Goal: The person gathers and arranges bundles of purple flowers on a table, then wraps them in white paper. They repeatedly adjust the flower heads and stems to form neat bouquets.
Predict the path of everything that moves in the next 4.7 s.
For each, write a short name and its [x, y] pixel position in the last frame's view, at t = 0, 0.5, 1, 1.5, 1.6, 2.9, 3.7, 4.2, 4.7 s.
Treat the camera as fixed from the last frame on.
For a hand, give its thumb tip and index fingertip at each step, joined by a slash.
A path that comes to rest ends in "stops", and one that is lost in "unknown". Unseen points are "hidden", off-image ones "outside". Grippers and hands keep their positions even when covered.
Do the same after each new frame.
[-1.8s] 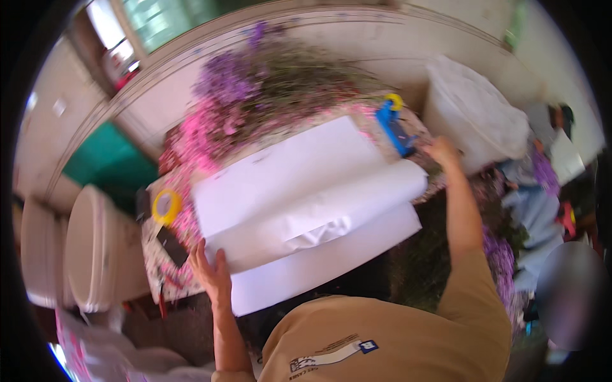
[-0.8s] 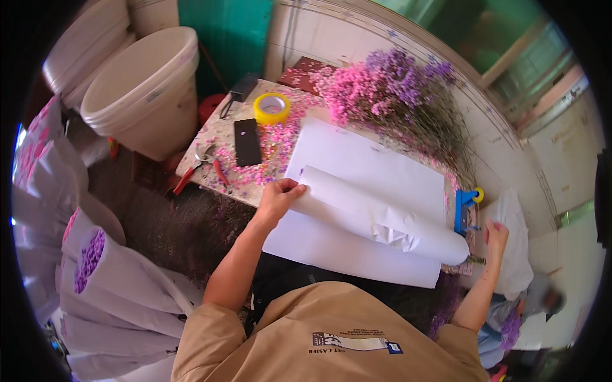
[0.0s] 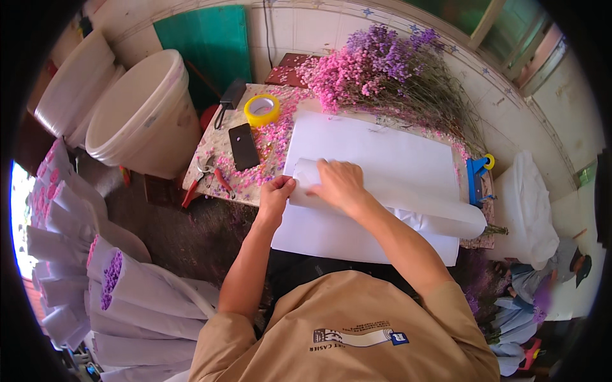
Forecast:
bouquet wrapped in white paper: [392, 202] [398, 205] [405, 209] [392, 189] [393, 192] [375, 166] [391, 184] [407, 192] [440, 201]
left hand: [294, 180]/[297, 184] [317, 189]/[318, 171] [378, 202]/[386, 185] [377, 187]/[390, 164] [386, 188]/[396, 171] [410, 184]/[434, 190] [428, 217]/[432, 207] [445, 228]/[448, 220] [458, 223]/[460, 220]
right hand: [308, 192]/[326, 177] [404, 218]/[393, 181] [406, 211]/[400, 183] [425, 206]/[425, 187] [428, 207]/[430, 192] [430, 201]/[435, 183] [439, 221]/[441, 206] [488, 189]/[479, 194] [476, 243]/[475, 237]

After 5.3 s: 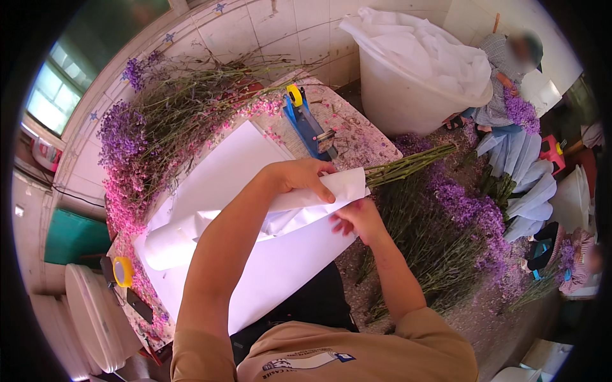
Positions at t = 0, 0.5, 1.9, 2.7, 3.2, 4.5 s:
bouquet wrapped in white paper: [277, 212] [280, 213] [212, 253] [283, 293] [112, 315] hidden
left hand: [330, 205]/[338, 183] [333, 201]/[332, 177] [192, 275]/[201, 258] [308, 348]/[298, 313] [132, 340]/[101, 295] unknown
right hand: [336, 209]/[333, 207] [330, 148]/[332, 151] [234, 264]/[206, 233] [308, 329]/[304, 274] [99, 317]/[84, 240] [209, 248]/[202, 233]

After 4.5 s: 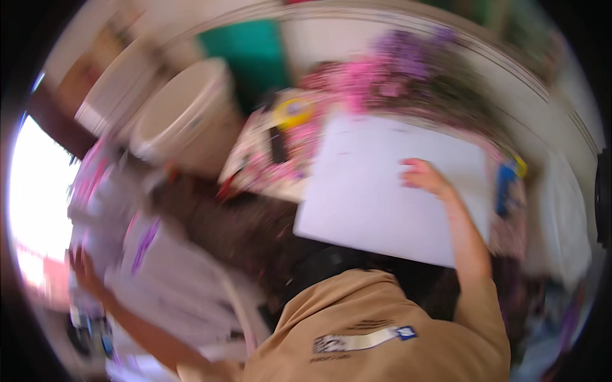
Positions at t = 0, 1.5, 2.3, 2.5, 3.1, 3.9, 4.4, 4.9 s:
bunch of purple flowers: hidden [473, 277] [562, 299] hidden [515, 121] [424, 190] [428, 219] [415, 220]
left hand: [84, 253]/[74, 248] [432, 195]/[434, 196] [443, 205]/[448, 205] [437, 211]/[445, 208] [390, 266]/[415, 250] [392, 273]/[403, 252] [368, 237]/[376, 224] [316, 214]/[321, 212]
right hand: [401, 177]/[398, 164] [435, 284]/[427, 290] unknown

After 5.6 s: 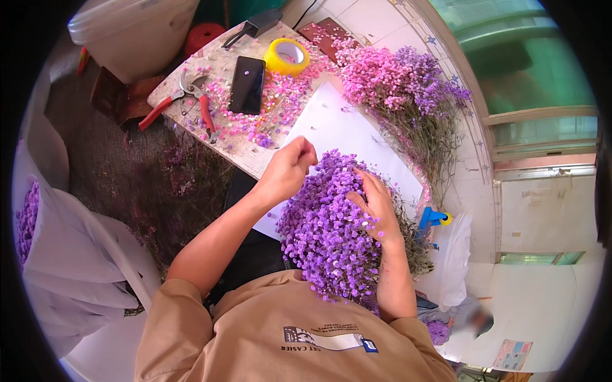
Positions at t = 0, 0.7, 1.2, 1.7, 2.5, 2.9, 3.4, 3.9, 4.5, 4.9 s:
bunch of purple flowers: [349, 229] [353, 231] [353, 231] [362, 226] [370, 229] [372, 230] [380, 230] [383, 232] stops
left hand: [309, 160]/[312, 162] [330, 155]/[334, 157] [335, 166]/[336, 162] [328, 175]/[333, 179] [348, 174]/[349, 179] [352, 186]/[349, 186] [348, 230]/[347, 227] [312, 233]/[312, 239] [329, 277]/[327, 275] [305, 252]/[306, 262]
right hand: [346, 193]/[359, 168] [338, 204]/[356, 174] unknown

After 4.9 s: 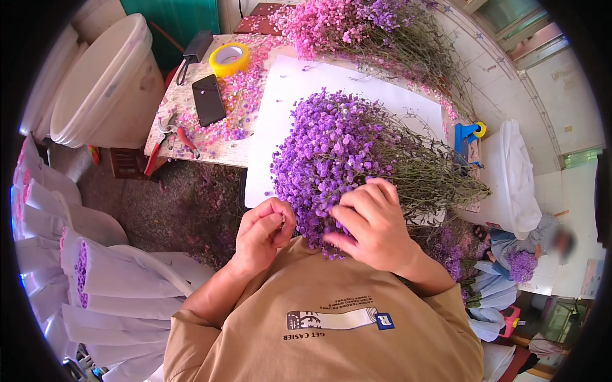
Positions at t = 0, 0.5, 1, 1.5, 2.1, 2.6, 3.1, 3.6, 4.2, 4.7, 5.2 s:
left hand: [278, 215]/[287, 224] [310, 207]/[315, 211] [314, 182]/[316, 172] [316, 198]/[316, 184] [297, 183]/[303, 185] [309, 192]/[308, 190] [309, 195]/[311, 194] [319, 184]/[314, 183] [294, 142]/[291, 142] [301, 153]/[306, 149] [308, 159]/[303, 159]
right hand: [335, 235]/[337, 215] [358, 162]/[365, 158] [340, 202]/[348, 187] [346, 203]/[351, 197] [346, 205]/[350, 199] [334, 208]/[343, 188] [342, 169]/[350, 135] [346, 170]/[355, 138] [346, 178]/[353, 144] [346, 181]/[353, 148] [347, 195]/[351, 171]

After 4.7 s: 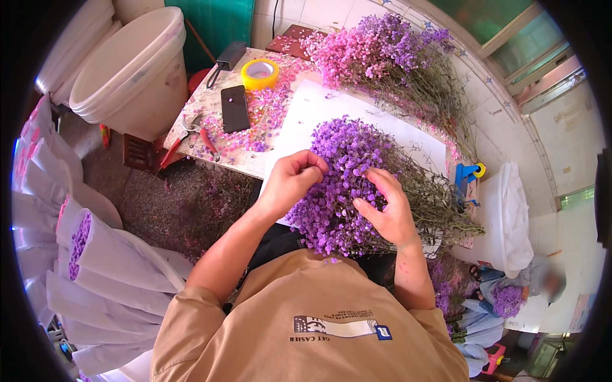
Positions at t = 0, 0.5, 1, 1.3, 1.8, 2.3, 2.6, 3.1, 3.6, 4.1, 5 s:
bunch of purple flowers: [371, 191] [382, 193] [392, 194] [392, 195] [412, 200] [410, 204] [402, 208] [398, 204] [394, 198] [394, 196] [399, 204]
left hand: [319, 172]/[324, 169] [324, 178]/[320, 177] [320, 143]/[324, 149] [364, 154]/[345, 147] [377, 148]/[369, 147] [402, 141]/[398, 130] [394, 164]/[396, 160] [361, 106]/[360, 114] [317, 210]/[339, 188] [349, 263]/[365, 242] [363, 239]/[371, 225]
right hand: [356, 203]/[365, 174] [357, 214]/[362, 193] [354, 222]/[364, 203] [346, 228]/[357, 212] [402, 185]/[409, 177] [397, 168]/[401, 166] [401, 170]/[405, 167] [412, 161]/[415, 159] [384, 208]/[380, 189] [383, 172]/[401, 128] [366, 248]/[368, 239]

